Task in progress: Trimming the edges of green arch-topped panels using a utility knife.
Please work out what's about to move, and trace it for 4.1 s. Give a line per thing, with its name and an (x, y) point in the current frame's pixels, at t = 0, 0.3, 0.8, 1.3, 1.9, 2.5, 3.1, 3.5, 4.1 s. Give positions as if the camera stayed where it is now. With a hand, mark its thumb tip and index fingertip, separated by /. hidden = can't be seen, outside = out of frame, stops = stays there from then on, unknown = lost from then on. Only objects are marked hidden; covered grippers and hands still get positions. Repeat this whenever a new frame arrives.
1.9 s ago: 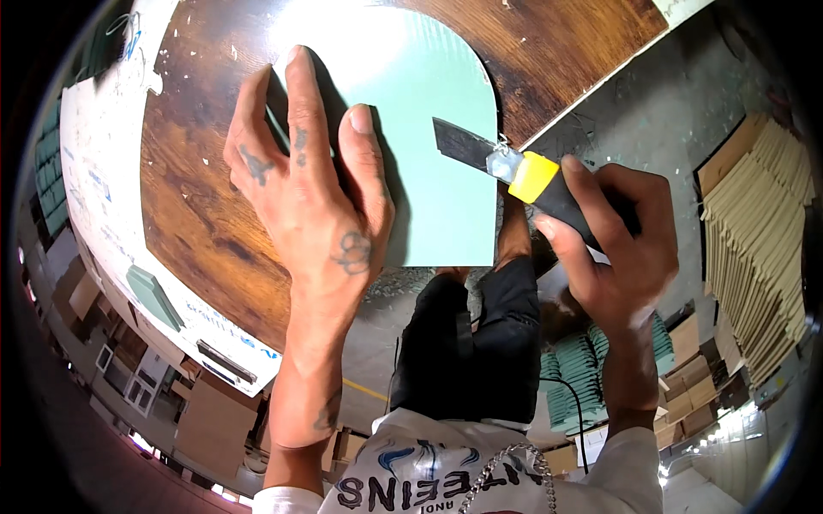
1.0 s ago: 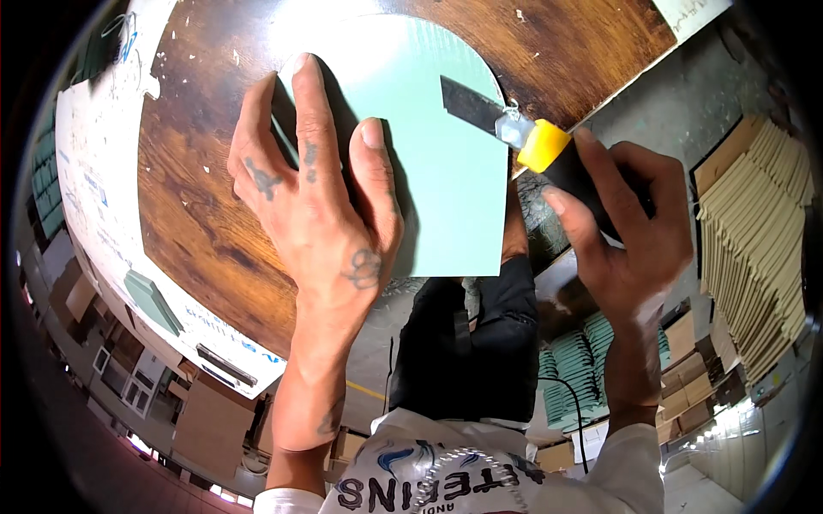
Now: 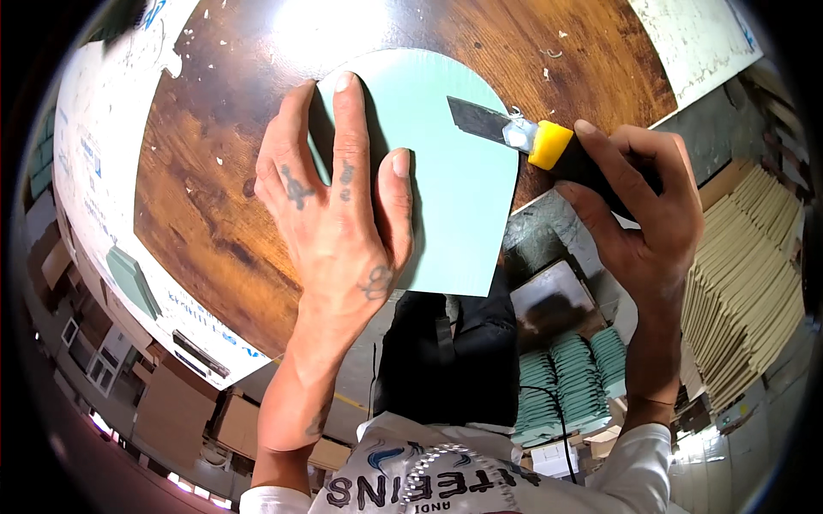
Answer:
yellow and black utility knife: (553, 146) (548, 130) (526, 106) (521, 128) (515, 93) (459, 50) (445, 90) (406, 54) (488, 123)
green arch-topped panel: (415, 170) (417, 170) (378, 156) (363, 153) (363, 147) (332, 158) (318, 169) (312, 166) (321, 148)
left hand: (389, 156)/(350, 85) (388, 160)/(353, 85) (382, 138)/(311, 56) (475, 207)/(295, 113) (478, 213)/(298, 109) (431, 230)/(296, 88) (278, 148)/(214, 186) (293, 150)/(217, 172) (310, 90)/(252, 79)
right hand: (574, 191)/(583, 131) (574, 172)/(573, 113) (556, 146)/(551, 90) (543, 172)/(542, 109) (543, 137)/(527, 70) (506, 82)/(468, 19) (486, 133)/(452, 62) (453, 75)/(406, 17) (518, 157)/(497, 93)

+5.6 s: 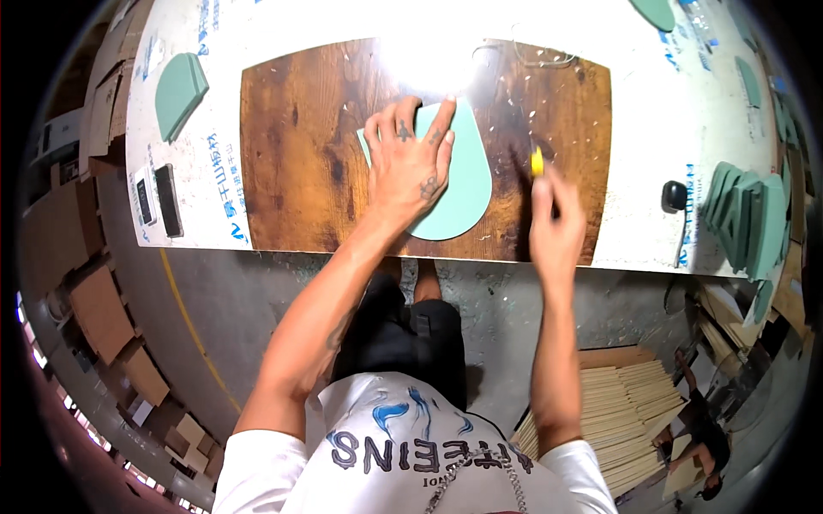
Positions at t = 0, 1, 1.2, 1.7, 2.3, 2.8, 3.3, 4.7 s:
yellow and black utility knife: (538, 164) (598, 250) (683, 354) hidden hidden hidden hidden (719, 140)
green arch-topped panel: (431, 164) (515, 203) (500, 151) (735, 423) outside outside outside (571, 211)
left hand: (449, 137)/(452, 105) (432, 244)/(459, 198) (230, 141)/(334, 49) unknown
right hand: (533, 183)/(545, 163) (563, 240)/(549, 244) (620, 363)/(639, 273) unknown

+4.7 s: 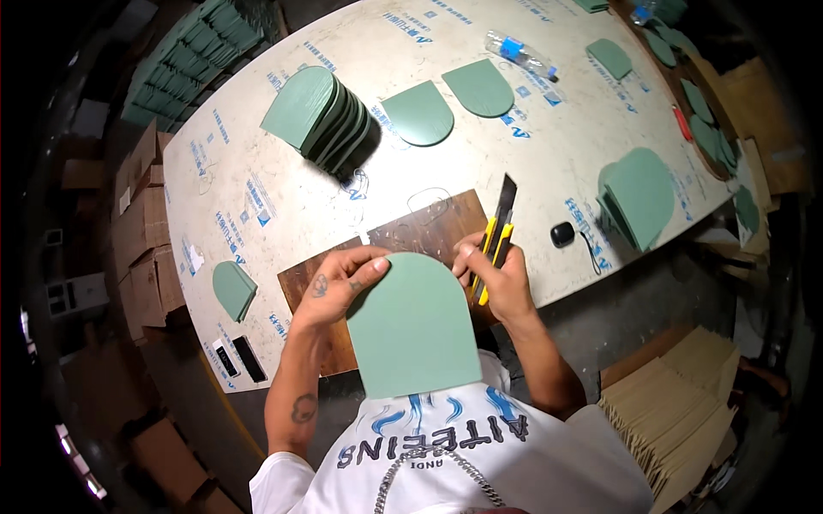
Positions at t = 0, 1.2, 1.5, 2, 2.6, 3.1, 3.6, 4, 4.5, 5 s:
yellow and black utility knife: (495, 239) (492, 168) (539, 162) (520, 155) (469, 136) (488, 234) (520, 329) (490, 403) (490, 412) (466, 408)
green arch-topped panel: (411, 326) (402, 127) (411, 119) (422, 132) (420, 113) stops
green arch-topped panel: (297, 104) (297, 104) (297, 104) (297, 104) (297, 104) (300, 102) (310, 104) (314, 97) (297, 95) (375, 202)
left hand: (386, 259)/(397, 263) (332, 116)/(367, 116) (371, 123)/(374, 122) (360, 127)/(387, 151) (323, 140)/(290, 124) (306, 142)/(304, 134) (335, 138)/(327, 120) (331, 129)/(331, 114) (308, 115)/(304, 104) (336, 234)/(345, 233)
right hand: (463, 249)/(460, 250) (467, 156)/(466, 134) (507, 161)/(502, 131) (494, 163)/(481, 155) (455, 135)/(457, 147) (475, 233)/(476, 237) (513, 317)/(509, 318) (492, 390)/(490, 388) (490, 402)/(487, 403) (469, 401)/(470, 394)

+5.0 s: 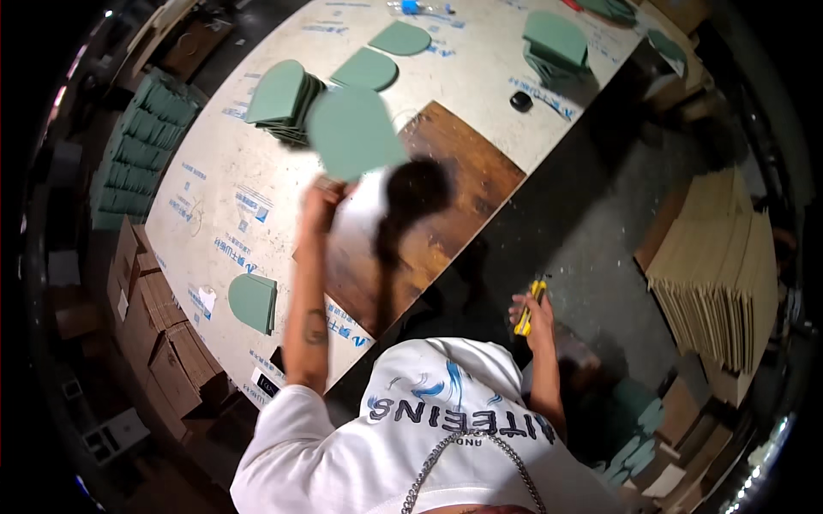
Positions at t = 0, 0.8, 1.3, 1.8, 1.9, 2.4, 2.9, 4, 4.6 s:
yellow and black utility knife: (531, 305) (486, 232) (491, 242) (493, 238) (493, 234) (491, 206) (490, 180) (487, 177) (508, 222)
green arch-topped panel: (354, 131) (451, 182) (453, 185) (452, 186) (454, 185) (454, 181) (451, 180) (445, 180) (455, 179)
left hand: (329, 179)/(338, 175) (443, 165)/(425, 148) (440, 169)/(423, 157) (433, 172)/(422, 156) (434, 172)/(424, 156) (435, 171)/(426, 154) (440, 171)/(431, 154) (444, 185)/(429, 165) (452, 194)/(416, 178)
right hand: (530, 293)/(527, 290) (484, 248)/(497, 231) (490, 256)/(502, 241) (491, 254)/(501, 234) (493, 250)/(502, 230) (492, 222)/(497, 202) (493, 193)/(499, 178) (492, 189)/(494, 171) (510, 238)/(515, 216)

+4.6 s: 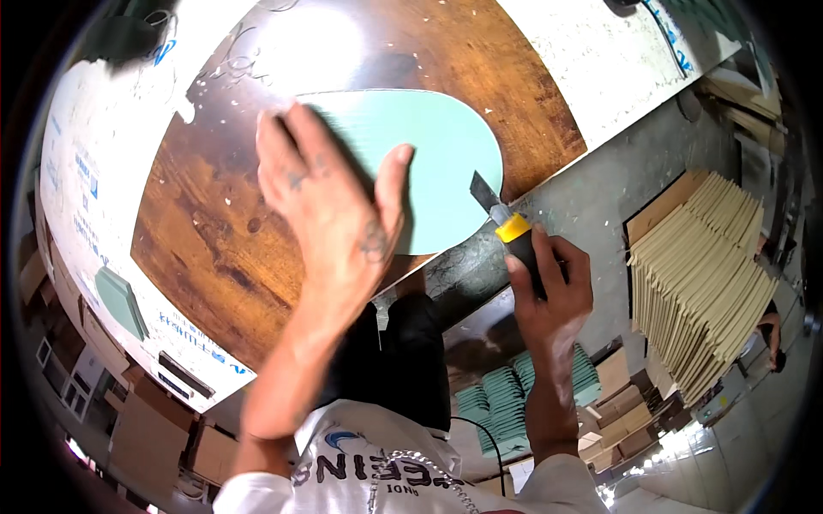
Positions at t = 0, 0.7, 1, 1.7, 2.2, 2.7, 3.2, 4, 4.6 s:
yellow and black utility knife: (514, 230) (531, 161) (524, 124) (420, 74) (310, 23) (570, 264) (533, 307) (555, 301) (580, 299)
green arch-topped panel: (399, 171) (399, 165) (400, 165) (397, 158) (421, 173) (419, 176) (415, 127) (451, 265) (459, 261)
left hand: (400, 147)/(308, 100) (390, 167)/(333, 133) (395, 172)/(347, 146) (416, 176)/(369, 146) (437, 175)/(401, 148) (456, 293)/(496, 231) (468, 230)/(475, 156) (443, 361)/(453, 244) (402, 327)/(477, 219)
right hand: (506, 262)/(534, 228) (541, 195)/(546, 144) (552, 155)/(534, 101) (456, 86)/(411, 43) (351, 32)/(328, 1) (562, 251)/(543, 249) (521, 307)/(521, 303) (524, 280)/(525, 290) (539, 291)/(554, 275)

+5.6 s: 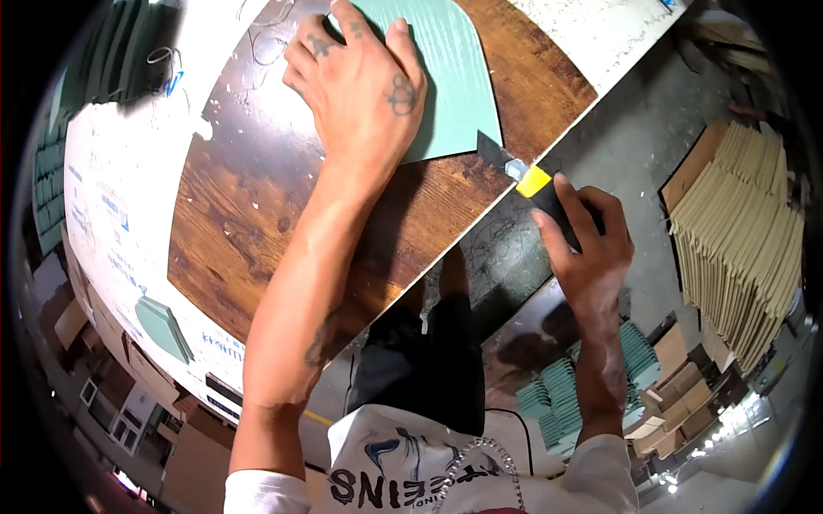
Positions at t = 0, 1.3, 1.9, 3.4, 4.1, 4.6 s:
yellow and black utility knife: (536, 184) (503, 61) (517, 129) (560, 104) (519, 184) (533, 155)
green arch-topped panel: (414, 80) (412, 82) (398, 132) (403, 136) (392, 114) (393, 115)
left hand: (384, 33)/(339, 4) (361, 51)/(324, 17) (452, 134)/(361, 38) (458, 208)/(398, 74) (371, 87)/(290, 69) (363, 105)/(309, 73)
right hand: (534, 220)/(556, 180) (524, 90)/(527, 51) (524, 160)/(539, 116) (574, 130)/(574, 83) (525, 220)/(538, 171) (534, 195)/(550, 144)

